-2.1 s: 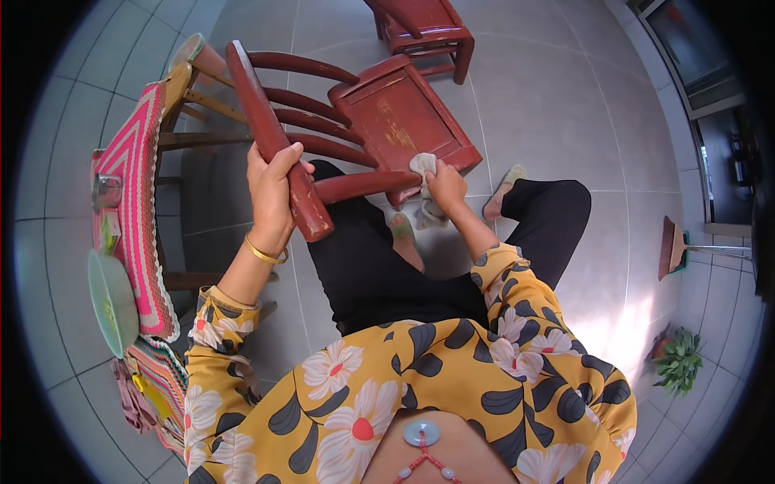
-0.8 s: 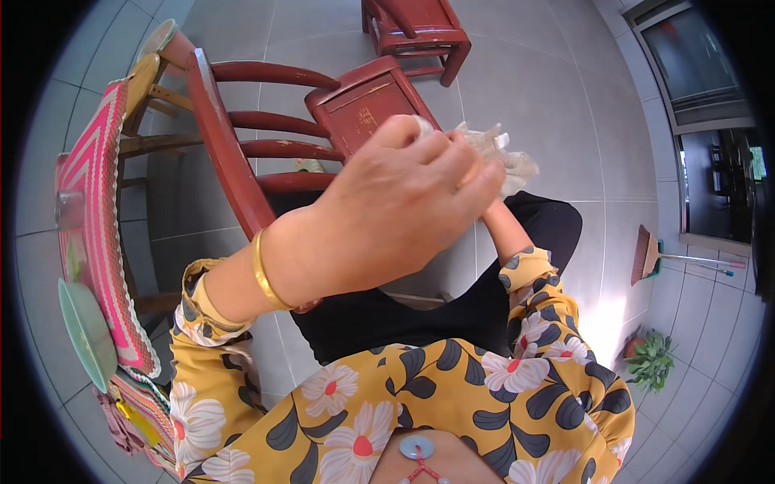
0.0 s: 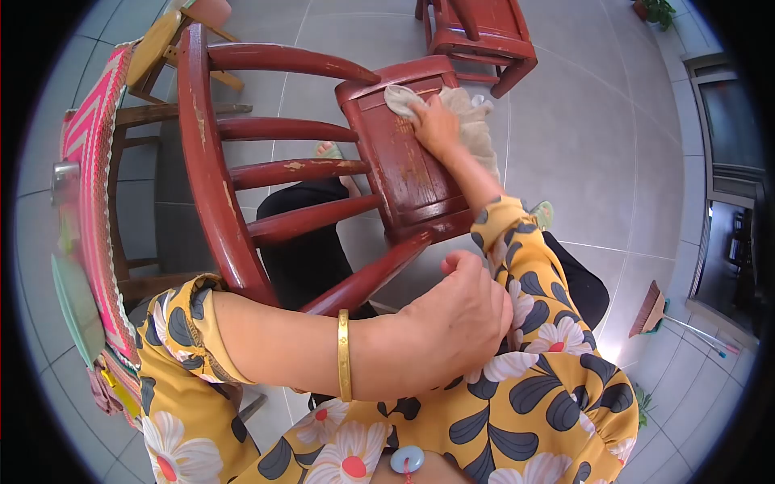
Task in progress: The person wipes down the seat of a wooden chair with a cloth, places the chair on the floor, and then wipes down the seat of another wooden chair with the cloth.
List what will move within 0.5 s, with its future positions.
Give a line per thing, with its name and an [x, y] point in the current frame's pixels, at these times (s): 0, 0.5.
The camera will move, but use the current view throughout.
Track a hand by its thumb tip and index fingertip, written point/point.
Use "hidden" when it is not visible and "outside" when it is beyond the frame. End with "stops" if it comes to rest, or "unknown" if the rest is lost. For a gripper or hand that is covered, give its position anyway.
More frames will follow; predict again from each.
beige cloth: [458, 121] [461, 137]
left hand: [469, 321]/[493, 292] [330, 121]/[352, 44]
right hand: [414, 119]/[412, 110] [394, 129]/[395, 120]

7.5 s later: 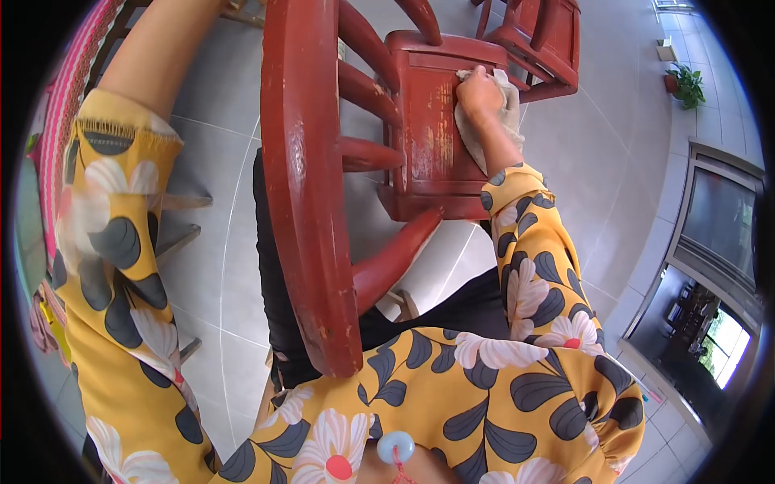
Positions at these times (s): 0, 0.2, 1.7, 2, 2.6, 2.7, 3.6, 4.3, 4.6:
red wooden chair: hidden hidden hidden hidden hidden [421, 135] [389, 76] [389, 94] [399, 100]
beige cloth: hidden hidden hidden hidden hidden [498, 112] [500, 109] [477, 113] [479, 120]

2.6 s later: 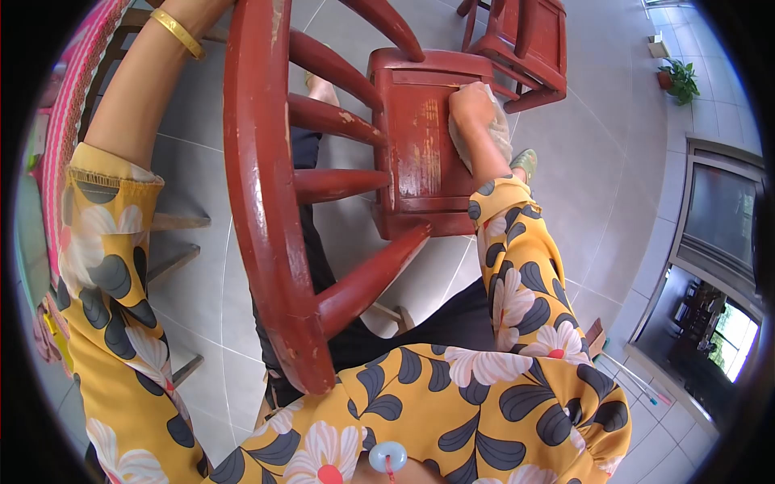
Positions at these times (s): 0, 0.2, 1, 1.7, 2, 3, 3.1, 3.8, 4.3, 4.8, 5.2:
red wooden chair: hidden [392, 154] [340, 105] [347, 120] [361, 123] [346, 117] [340, 125] [361, 120] [358, 121] [331, 92] [335, 86]
beige cloth: hidden [482, 124] [484, 121] [460, 127] [461, 133] [459, 141] [459, 138] [488, 164] [485, 162] [484, 96] [470, 80]

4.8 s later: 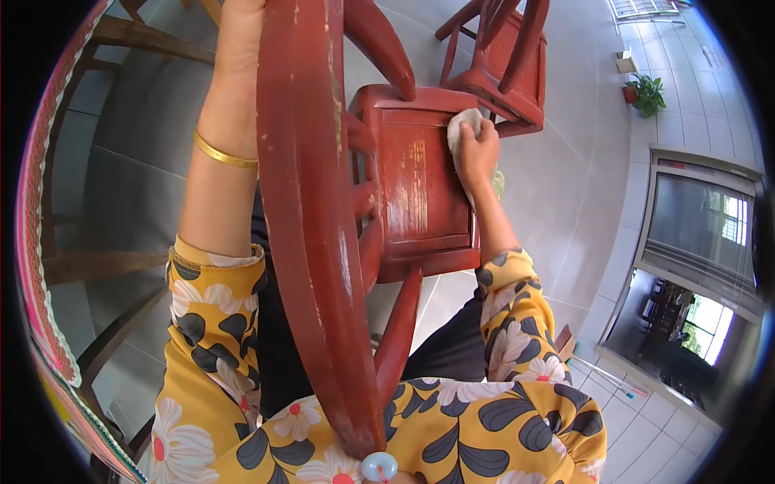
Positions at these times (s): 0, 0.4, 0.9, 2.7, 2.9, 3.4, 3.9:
red wooden chair: [381, 184] [384, 177] [381, 186] [383, 226] [388, 222] stops
beige cloth: [466, 136] [454, 119] [460, 125] [436, 256] [462, 260] [440, 253] [418, 248]
right hand: [459, 126]/[471, 122] [445, 76]/[455, 76] [432, 87]/[443, 81] [435, 257]/[450, 251] [480, 236]/[492, 236] [443, 240]/[456, 232] [414, 245]/[411, 233]

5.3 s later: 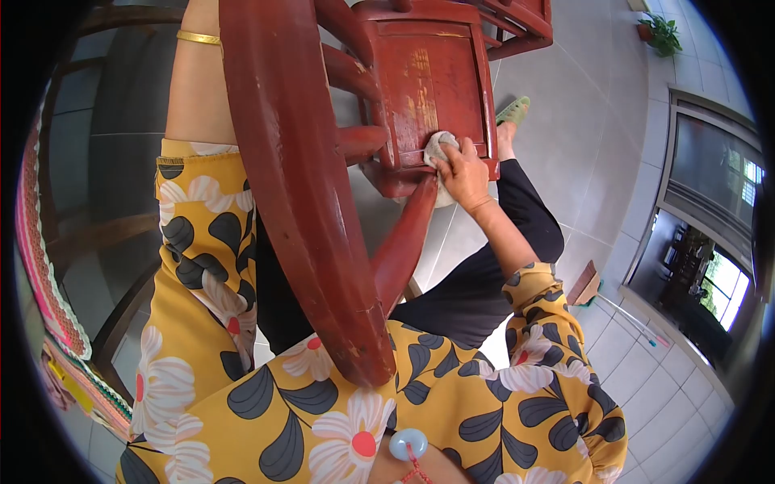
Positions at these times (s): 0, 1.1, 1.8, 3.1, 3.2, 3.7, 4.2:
red wooden chair: hidden [378, 77] [361, 68] [357, 65] [358, 60] [364, 57] [369, 62]
beige cloth: hidden [400, 98] [416, 118] [428, 115] [426, 129] [407, 99] [412, 106]

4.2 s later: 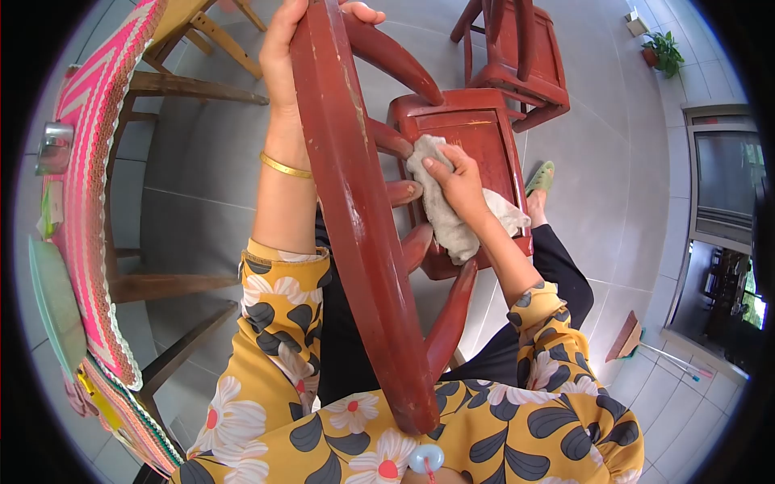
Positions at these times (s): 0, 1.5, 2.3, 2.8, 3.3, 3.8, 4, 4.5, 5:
red wooden chair: [406, 188] [414, 185] [419, 190] [431, 192] [425, 180] [437, 197] [431, 192] [433, 191] [407, 212]
beige cloth: [446, 200] [429, 187] [441, 208] [426, 193] [450, 247] [434, 245] [433, 243] [439, 236] [476, 341]
left hand: outside outside outside [271, 3]/outside [272, 1]/outside outside outside outside outside
right hand: [426, 165]/[428, 152] [420, 136]/[423, 135] [427, 167]/[429, 165] [423, 178]/[425, 164] [448, 241]/[434, 217] [432, 212]/[435, 204] [432, 223]/[423, 210] [435, 205]/[433, 198] [452, 365]/[456, 333]

